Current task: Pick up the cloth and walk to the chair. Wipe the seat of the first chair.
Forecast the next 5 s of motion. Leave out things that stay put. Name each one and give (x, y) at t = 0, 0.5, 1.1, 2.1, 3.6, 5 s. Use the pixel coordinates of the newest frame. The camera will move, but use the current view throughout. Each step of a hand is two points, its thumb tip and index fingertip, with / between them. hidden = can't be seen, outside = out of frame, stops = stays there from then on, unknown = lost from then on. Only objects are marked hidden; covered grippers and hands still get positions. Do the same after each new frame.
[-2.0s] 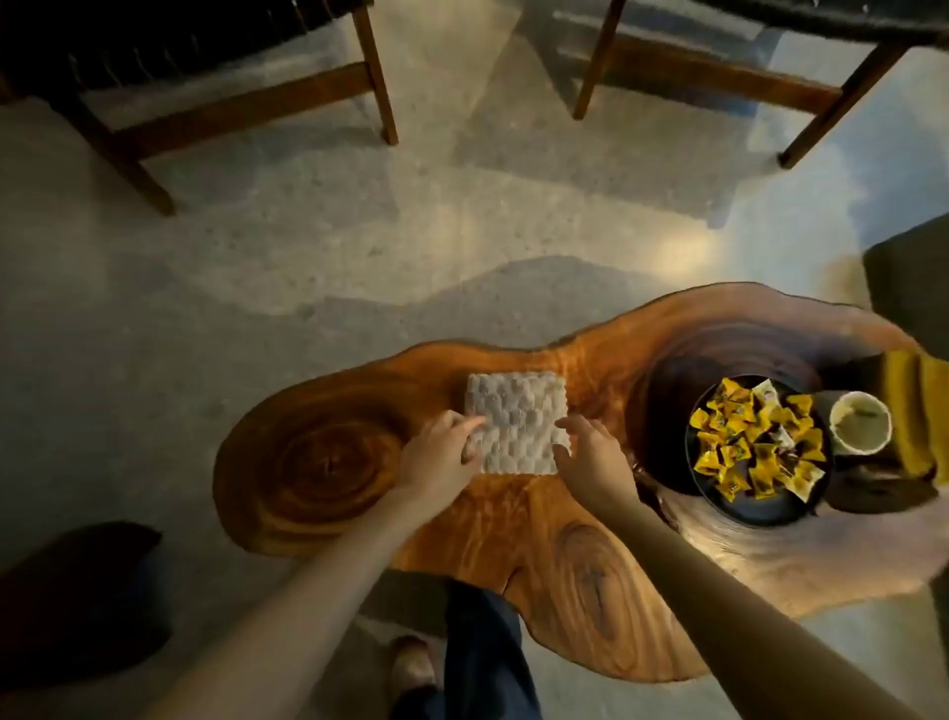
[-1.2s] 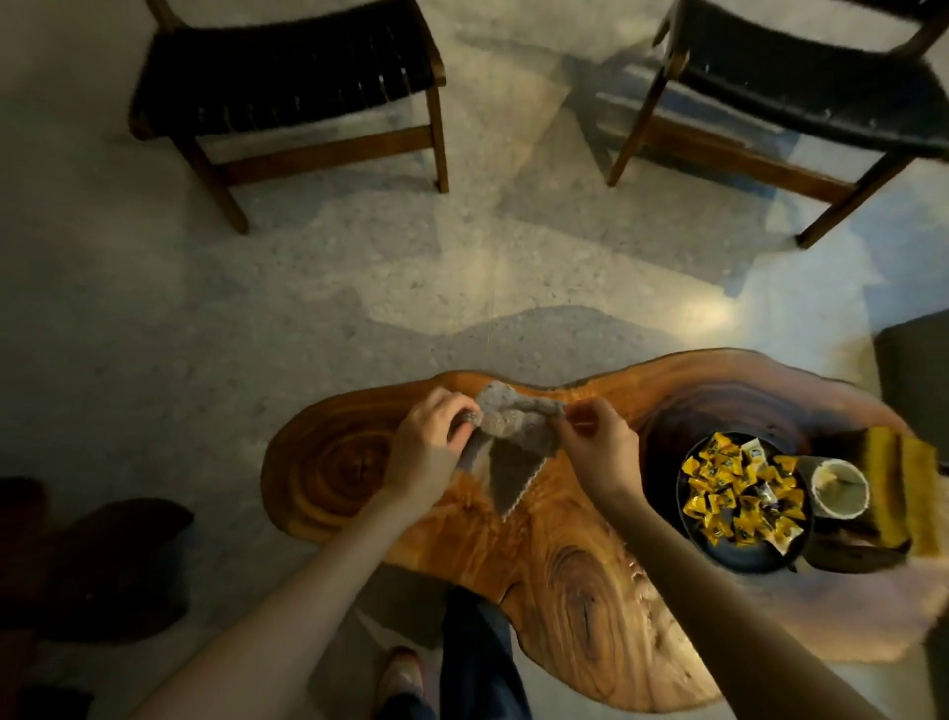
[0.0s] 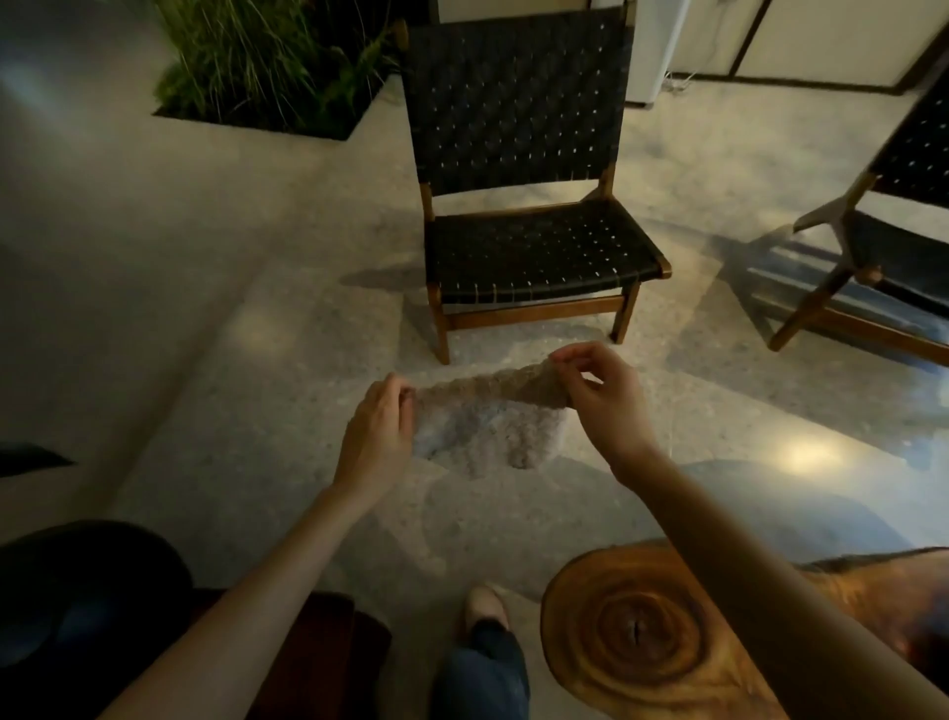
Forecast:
light gray textured cloth: (489, 419) (485, 266) (486, 167) (465, 269) (455, 277) (457, 262)
left hand: (410, 394)/(414, 396) (430, 235)/(430, 243) (428, 172)/(440, 159) (450, 248)/(451, 236) (448, 261)/(435, 268) (421, 244)/(421, 231)
right hand: (561, 365)/(551, 357) (541, 219)/(536, 215) (535, 154)/(528, 151) (513, 249)/(515, 251) (465, 270)/(485, 280) (439, 267)/(438, 249)

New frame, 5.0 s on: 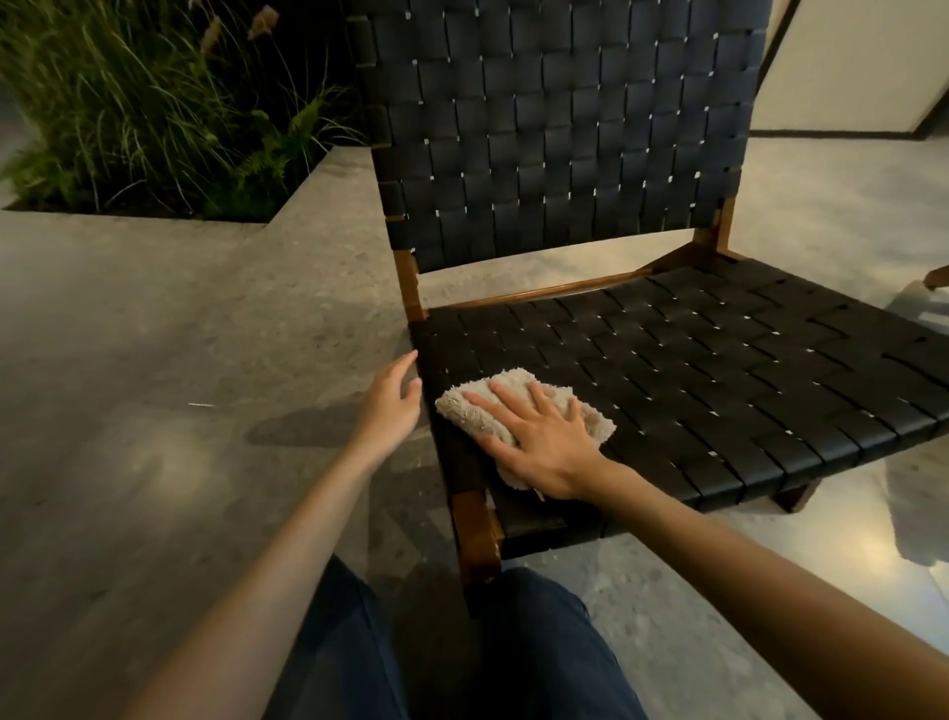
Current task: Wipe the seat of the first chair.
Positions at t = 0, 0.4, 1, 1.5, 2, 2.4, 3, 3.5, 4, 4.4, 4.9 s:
light gray textured cloth: (522, 419) (479, 340) (452, 313) (469, 389) (529, 487) (559, 454) (488, 324) (500, 315) (567, 403) (680, 452) (592, 374)
left hand: (418, 377)/(415, 345) (424, 350)/(409, 330) (419, 346)/(412, 332) (385, 372)/(377, 352) (434, 375)/(426, 346) (445, 380)/(439, 355) (451, 342)/(432, 323) (462, 339)/(445, 318) (476, 373)/(466, 349) (512, 389)/(493, 362) (521, 370)/(499, 341)
right hand: (476, 436)/(466, 388) (445, 343)/(446, 319) (421, 317)/(412, 305) (433, 395)/(414, 381) (504, 536)/(454, 487) (518, 460)/(496, 419) (455, 326)/(449, 306) (471, 319)/(465, 299) (532, 415)/(515, 386) (624, 455)/(612, 419) (553, 378)/(542, 349)

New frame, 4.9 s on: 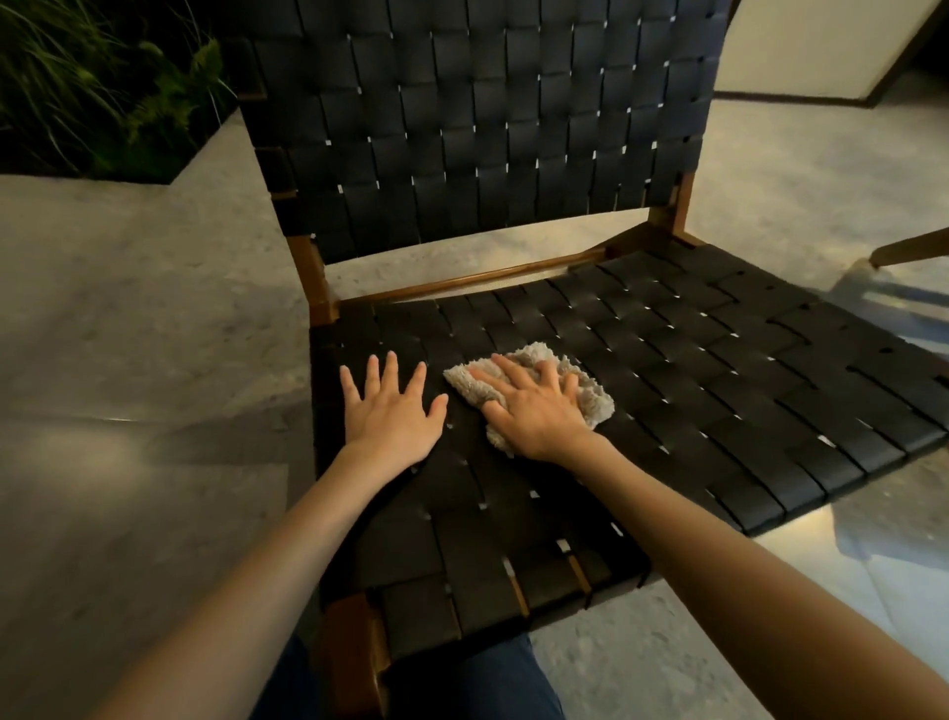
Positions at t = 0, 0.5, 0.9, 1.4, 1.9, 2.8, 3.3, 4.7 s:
light gray textured cloth: (529, 392) (483, 301) (517, 313) (589, 412) (728, 464) (566, 295) (604, 309) (663, 312)
left hand: (444, 391)/(419, 353) (439, 347)/(426, 314) (442, 348)/(429, 316) (491, 407)/(468, 371) (559, 430)/(541, 389) (530, 338)/(511, 303) (537, 346)/(524, 314) (602, 343)/(590, 311)
right hand: (484, 399)/(472, 361) (445, 307)/(441, 281) (481, 321)/(473, 291) (543, 426)/(532, 386) (665, 458)/(654, 420) (528, 297)/(526, 270) (563, 315)/(564, 286) (619, 315)/(620, 286)

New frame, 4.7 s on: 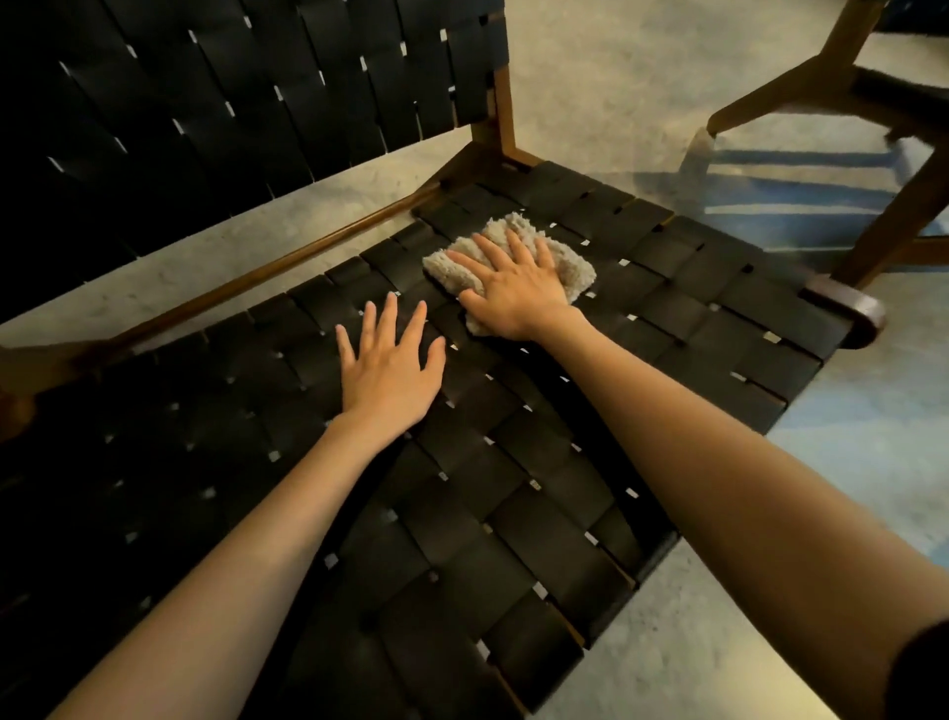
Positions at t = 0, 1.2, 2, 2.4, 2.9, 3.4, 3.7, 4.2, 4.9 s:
light gray textured cloth: (509, 269) (674, 281) (655, 238) (535, 186) (493, 224) (476, 291) (608, 227) (573, 314) (686, 338)
left hand: (442, 335)/(419, 293) (553, 342)/(533, 296) (518, 332)/(500, 289) (422, 299)/(408, 257) (404, 304)/(380, 261) (414, 338)/(392, 294) (440, 353)/(413, 310) (458, 385)/(423, 340) (510, 431)/(485, 382)
right hand: (458, 286)/(451, 244) (606, 301)/(602, 254) (592, 244)/(594, 196) (486, 195)/(482, 163) (451, 249)/(433, 215) (430, 314)/(407, 285) (553, 248)/(544, 212) (531, 337)/(507, 295) (627, 358)/(610, 308)

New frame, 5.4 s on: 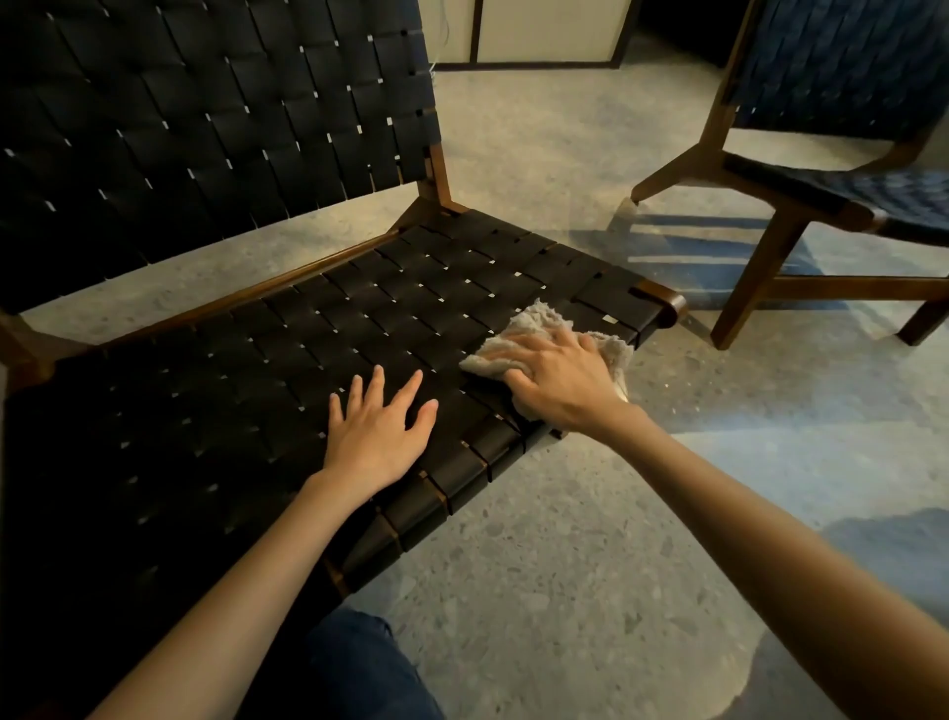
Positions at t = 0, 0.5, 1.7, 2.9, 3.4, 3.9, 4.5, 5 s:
light gray textured cloth: (547, 352) (585, 329) (294, 453) (405, 318) (236, 366) (360, 281) (266, 313) (124, 359)
left hand: (431, 400)/(417, 366) (403, 428)/(395, 392) (171, 470)/(166, 426) (176, 401)/(170, 370) (143, 398)/(129, 362) (159, 370)/(146, 339) (136, 383)/(128, 353) (48, 427)/(9, 397)
right hand: (506, 366)/(488, 343) (545, 334)/(531, 318) (225, 478)/(230, 430) (362, 328)/(367, 300) (188, 380)/(180, 345) (324, 288)/(322, 262) (224, 325)/(223, 295) (65, 371)/(54, 348)

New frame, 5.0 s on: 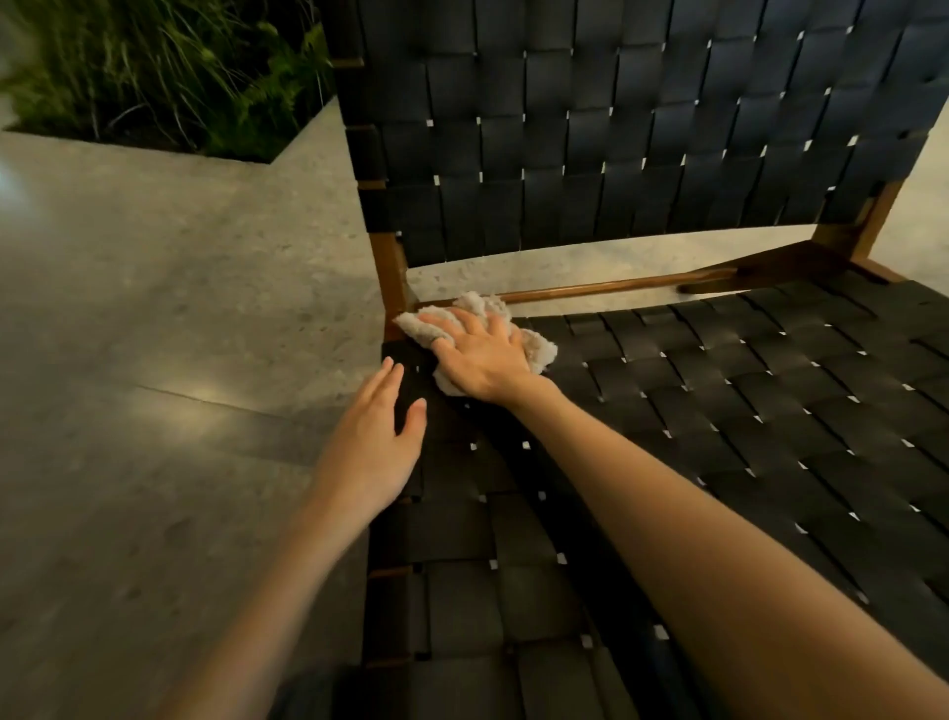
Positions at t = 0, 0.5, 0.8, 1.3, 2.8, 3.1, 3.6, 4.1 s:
light gray textured cloth: (474, 338) (452, 384) (607, 395) (427, 420) (769, 575) (575, 701) outside outside
left hand: (421, 393)/(398, 349) (396, 445)/(384, 397) (407, 454)/(392, 400) (396, 535)/(383, 462) outside/(415, 595) outside/(398, 629) outside/(453, 649) outside/(481, 650)
right hand: (434, 335)/(427, 307) (411, 387)/(392, 350) (556, 397)/(572, 358) (369, 420)/(353, 388) (679, 557)/(697, 498) (478, 681)/(473, 575) outside/(716, 670) outside/(672, 695)

